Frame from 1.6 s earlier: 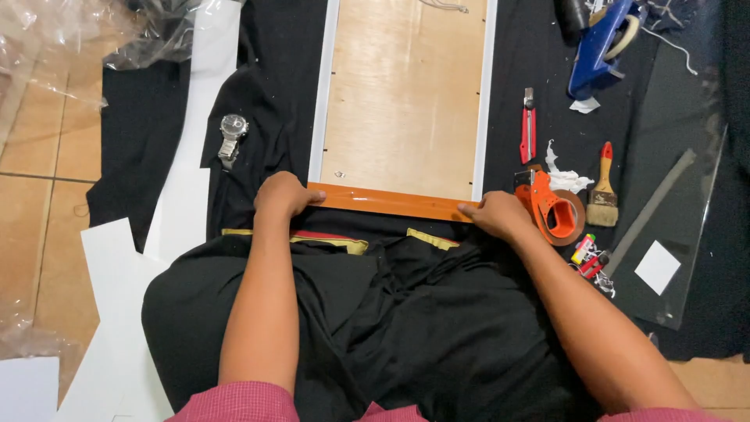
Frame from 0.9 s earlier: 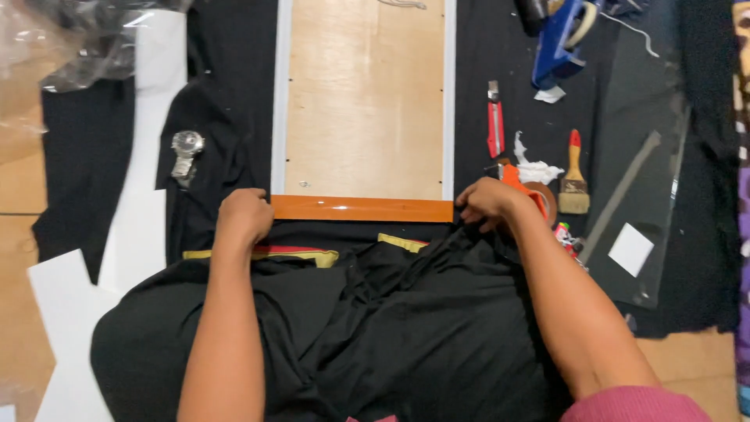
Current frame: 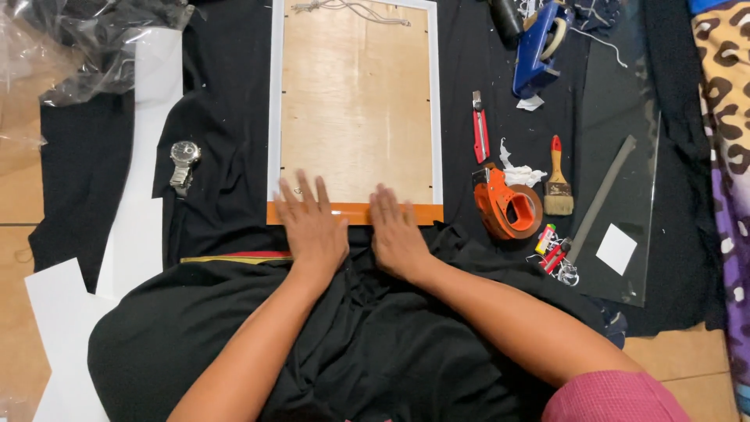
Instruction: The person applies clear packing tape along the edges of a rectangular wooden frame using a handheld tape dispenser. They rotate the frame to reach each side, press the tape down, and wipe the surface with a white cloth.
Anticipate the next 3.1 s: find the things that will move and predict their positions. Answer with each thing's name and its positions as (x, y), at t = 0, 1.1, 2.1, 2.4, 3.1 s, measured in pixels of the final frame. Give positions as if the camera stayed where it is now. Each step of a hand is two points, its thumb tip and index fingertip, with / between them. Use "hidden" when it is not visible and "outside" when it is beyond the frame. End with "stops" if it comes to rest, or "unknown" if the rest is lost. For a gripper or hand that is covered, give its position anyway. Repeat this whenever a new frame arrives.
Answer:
white picture frame with wooden backing: (355, 103) (358, 107) (378, 95) (408, 65) (457, 73)
left hand: (347, 218)/(317, 181) (314, 172)/(272, 161) (276, 142)/(273, 161) (250, 142)/(268, 170) (255, 156)/(262, 192)
right hand: (381, 233)/(372, 196) (423, 155)/(449, 147) (468, 137)/(466, 152) (491, 164)/(494, 166) (699, 182)/outside

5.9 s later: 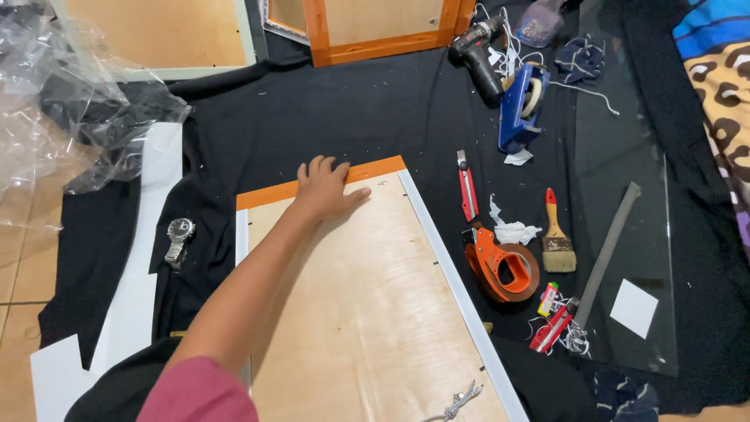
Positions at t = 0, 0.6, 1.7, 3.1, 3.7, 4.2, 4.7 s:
white picture frame with wooden backing: (357, 307) (352, 318) (347, 177) stops
left hand: (368, 190)/(348, 167) (259, 318)/(271, 330) (287, 171)/(275, 179) (429, 363)/(391, 341) (301, 294)/(306, 293) (320, 279)/(330, 254) (315, 272)/(318, 252)
right hand: (491, 414)/(495, 377) (457, 335)/(478, 349) (415, 211)/(429, 224) (447, 268)/(458, 247) (409, 280)/(402, 280) (413, 247)/(398, 232) (429, 273)/(412, 258)

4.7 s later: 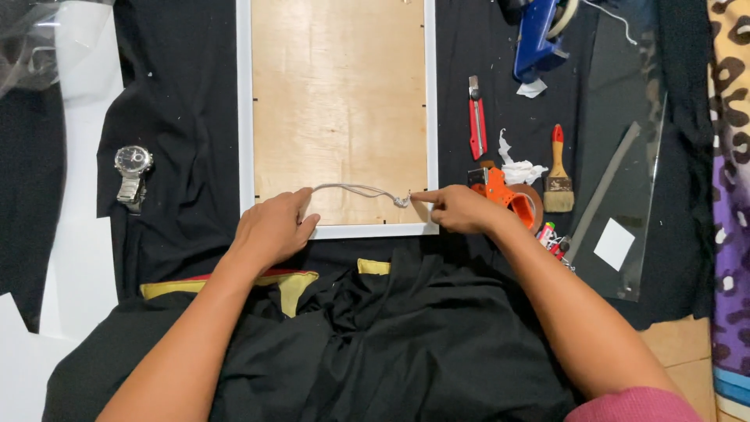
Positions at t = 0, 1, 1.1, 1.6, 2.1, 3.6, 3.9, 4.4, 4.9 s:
orange handheld tape dispenser: (510, 198) (558, 171) (539, 171) (389, 222) (378, 224) (357, 240) (353, 240) stops
left hand: (312, 217)/(311, 193) (369, 318)/(350, 255) (368, 316)/(348, 309) (317, 227)/(314, 211) (320, 217)/(318, 218) (242, 239)/(227, 218) (239, 239)/(222, 223) stops
right hand: (438, 216)/(416, 199) (560, 171)/(572, 200) (513, 208)/(543, 183) (408, 244)/(399, 200) (397, 248)/(388, 203) (376, 261)/(354, 237) (367, 258)/(348, 237) (364, 256)/(341, 230) (360, 259)/(337, 232)

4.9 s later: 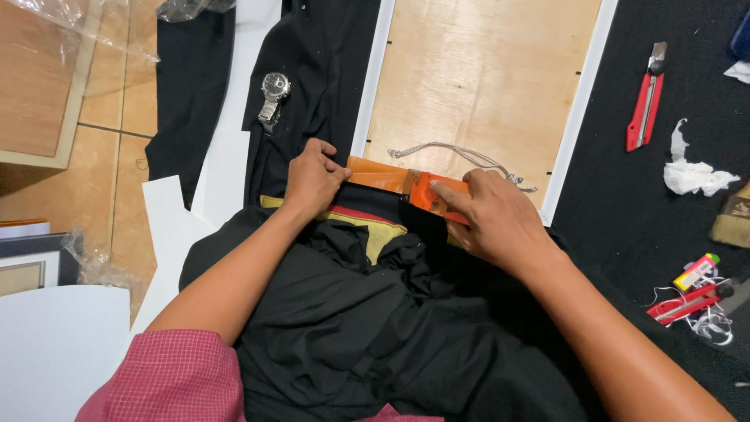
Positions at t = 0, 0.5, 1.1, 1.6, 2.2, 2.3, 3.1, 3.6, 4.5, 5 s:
left hand: (348, 172)/(332, 155) (347, 172)/(333, 157) (348, 172)/(334, 158) (348, 172)/(333, 157) (348, 172)/(333, 157) (348, 172)/(334, 157) (350, 173)/(331, 157) (370, 212)/(355, 159) (387, 228)/(333, 162) (423, 235)/(395, 165)

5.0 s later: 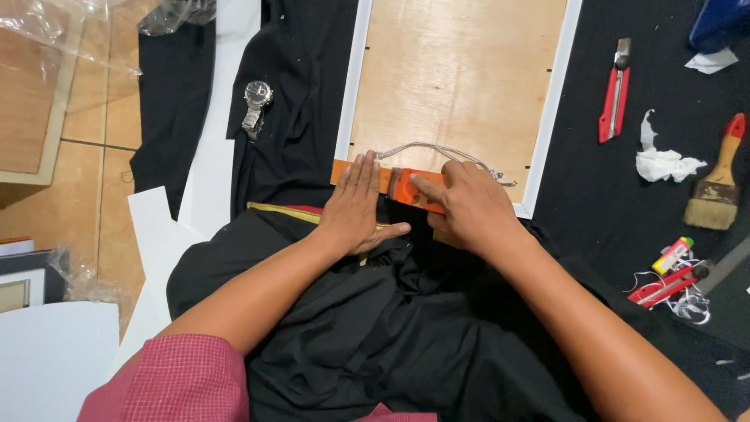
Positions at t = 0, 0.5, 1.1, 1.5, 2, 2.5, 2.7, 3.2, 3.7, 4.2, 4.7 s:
orange handheld tape dispenser: (427, 190) (436, 187) (430, 190) (437, 185) (597, 218) stops
left hand: (409, 231)/(378, 164) (408, 242)/(387, 168) (411, 240)/(389, 168) (407, 247)/(386, 168) (404, 249)/(389, 167) (397, 249)/(391, 165) stops
right hand: (433, 214)/(419, 183) (483, 156)/(490, 140) (417, 228)/(421, 170) (437, 207)/(421, 178) (616, 243)/(589, 215) (619, 239)/(594, 212) (617, 239)/(592, 212) (612, 236)/(585, 212) (612, 235)/(584, 211) (607, 233)/(582, 210) (613, 233)/(587, 209)

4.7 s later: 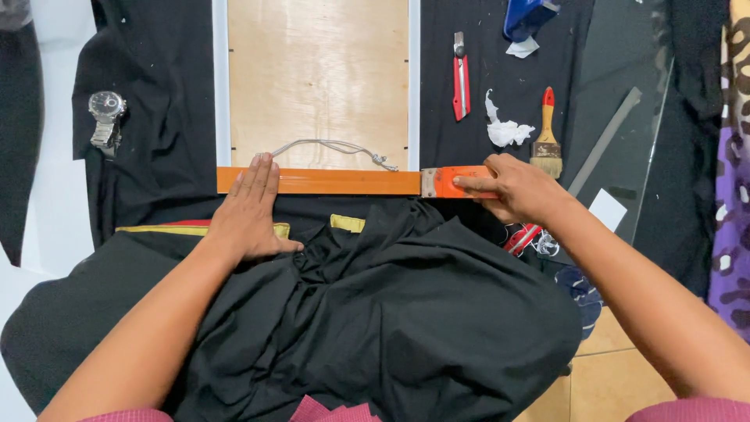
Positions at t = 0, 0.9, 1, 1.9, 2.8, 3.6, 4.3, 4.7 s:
orange handheld tape dispenser: (466, 183) (466, 184) (467, 184) (465, 183) (468, 179) (463, 180) (476, 141) (477, 145)
left hand: (301, 250)/(276, 167) (301, 250)/(277, 167) (301, 249)/(277, 168) (390, 221)/(336, 175) (419, 228)/(434, 174) (417, 225)/(432, 174) (446, 232)/(408, 170) (424, 245)/(404, 208)
right hand: (480, 197)/(458, 181) (479, 199)/(456, 182) (480, 200)/(456, 182) (475, 198)/(455, 185) (476, 198)/(459, 184) (471, 199)/(454, 185) (478, 161)/(471, 141) (463, 176)/(469, 157)

